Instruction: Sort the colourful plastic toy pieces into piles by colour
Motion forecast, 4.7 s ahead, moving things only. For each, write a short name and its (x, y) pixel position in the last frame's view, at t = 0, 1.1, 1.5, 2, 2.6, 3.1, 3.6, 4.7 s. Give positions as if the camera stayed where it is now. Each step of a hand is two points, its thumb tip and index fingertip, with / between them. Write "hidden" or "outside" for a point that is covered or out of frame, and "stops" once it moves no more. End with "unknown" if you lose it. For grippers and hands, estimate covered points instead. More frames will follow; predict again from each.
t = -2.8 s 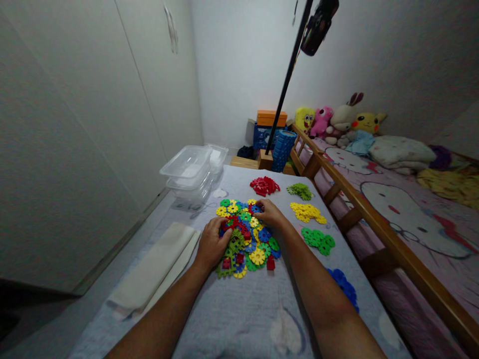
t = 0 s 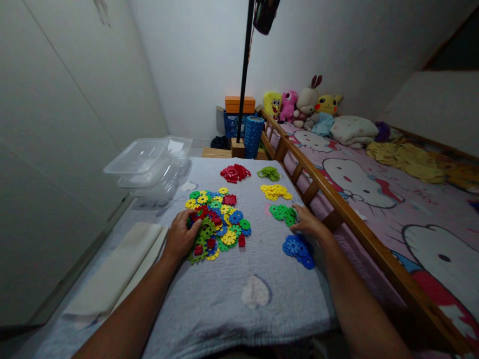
red square toothed plate: (230, 200) (230, 200) (230, 200) (230, 200) (230, 200) (230, 200) (230, 200) (237, 173)
right hand: (293, 228)/(290, 206) (284, 227)/(283, 222) (271, 216)/(272, 205) (274, 220)/(271, 211) (287, 226)/(290, 205) (277, 215)/(275, 203) (236, 206)/(230, 201) (238, 175)/(236, 172)

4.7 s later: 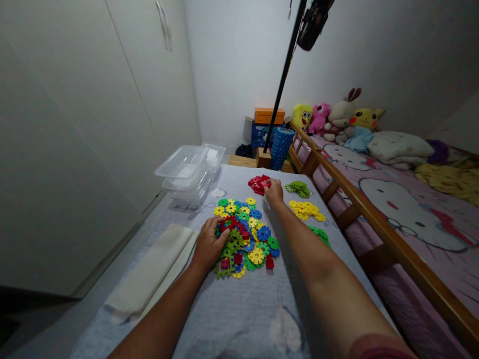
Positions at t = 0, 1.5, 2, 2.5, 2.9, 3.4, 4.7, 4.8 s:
blue snowflake disc: (263, 233) (263, 233) (263, 233) (263, 233) (263, 233) (263, 233) (272, 234) (280, 234)
right hand: (267, 187)/(264, 183) (313, 206)/(311, 206) (306, 197)/(310, 189) (300, 196)/(303, 187) (300, 194)/(304, 188) (279, 209)/(277, 204) (277, 231)/(277, 230) (284, 232)/(284, 229)

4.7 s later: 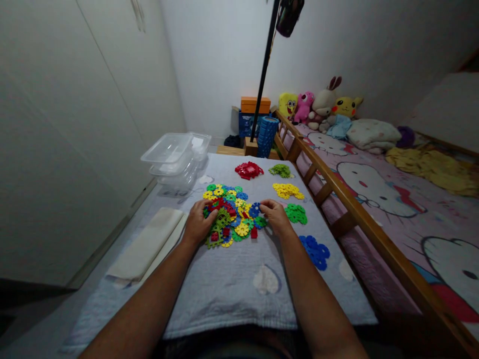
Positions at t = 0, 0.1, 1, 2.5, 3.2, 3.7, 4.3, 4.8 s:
blue snowflake disc: (255, 209) (261, 209) (318, 243) hidden hidden hidden hidden hidden
small red cube connector: (254, 233) (254, 233) (254, 233) (256, 189) (256, 178) (253, 180) hidden hidden
right hand: (259, 206)/(260, 206) (265, 206)/(265, 204) (316, 240)/(314, 239) (257, 192)/(256, 189) (258, 187)/(256, 180) (254, 187)/(252, 179) (254, 190)/(252, 183) (251, 189)/(249, 184)

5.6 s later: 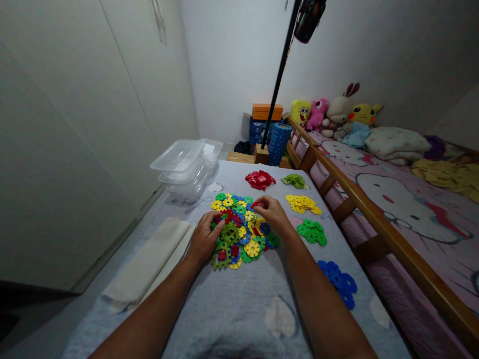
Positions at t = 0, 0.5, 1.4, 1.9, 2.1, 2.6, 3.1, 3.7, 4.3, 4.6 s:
small red connector piece: (256, 206) (269, 187) hidden hidden hidden hidden hidden hidden hidden hidden
red open toothed frame: (228, 216) (228, 216) (228, 216) (226, 217) (231, 213) (241, 207) (241, 211) (243, 209) (270, 196) (268, 181)
right hand: (253, 208)/(254, 206) (269, 189)/(269, 185) (265, 195)/(262, 192) (227, 223)/(226, 210) (230, 221)/(228, 207) (245, 213)/(241, 201) (244, 218)/(239, 205) (244, 217)/(242, 201) (268, 203)/(270, 193) (265, 186)/(270, 182)

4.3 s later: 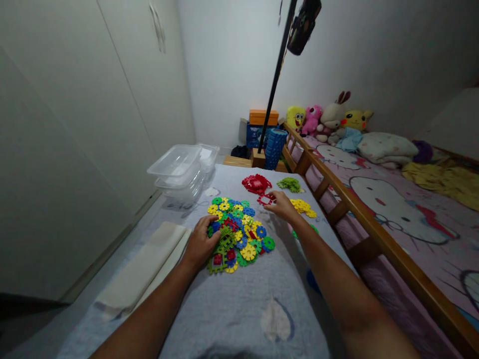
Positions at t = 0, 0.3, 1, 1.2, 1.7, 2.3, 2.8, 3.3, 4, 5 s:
red open toothed frame: (266, 199) (264, 186) (258, 182) (258, 182) hidden hidden hidden hidden hidden hidden
red square lattice piece: (231, 225) (231, 225) (231, 225) (231, 225) (231, 224) (232, 220) (252, 196) (260, 183) hidden hidden
right hand: (264, 207)/(266, 197) (261, 190)/(266, 186) (263, 189)/(263, 184) (255, 199)/(254, 197) (233, 229)/(231, 221) (241, 216)/(239, 215) (257, 198)/(261, 198) (260, 181)/(266, 180) (251, 211)/(251, 209) (235, 227)/(232, 226)

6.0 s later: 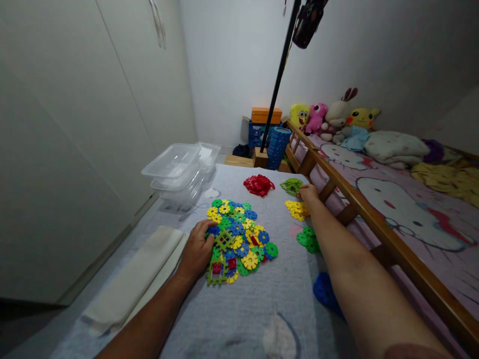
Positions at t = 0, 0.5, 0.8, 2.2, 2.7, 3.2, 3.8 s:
olive green square lattice piece: (224, 240) (224, 240) (224, 240) (280, 191) (295, 187) (295, 185) (294, 183)

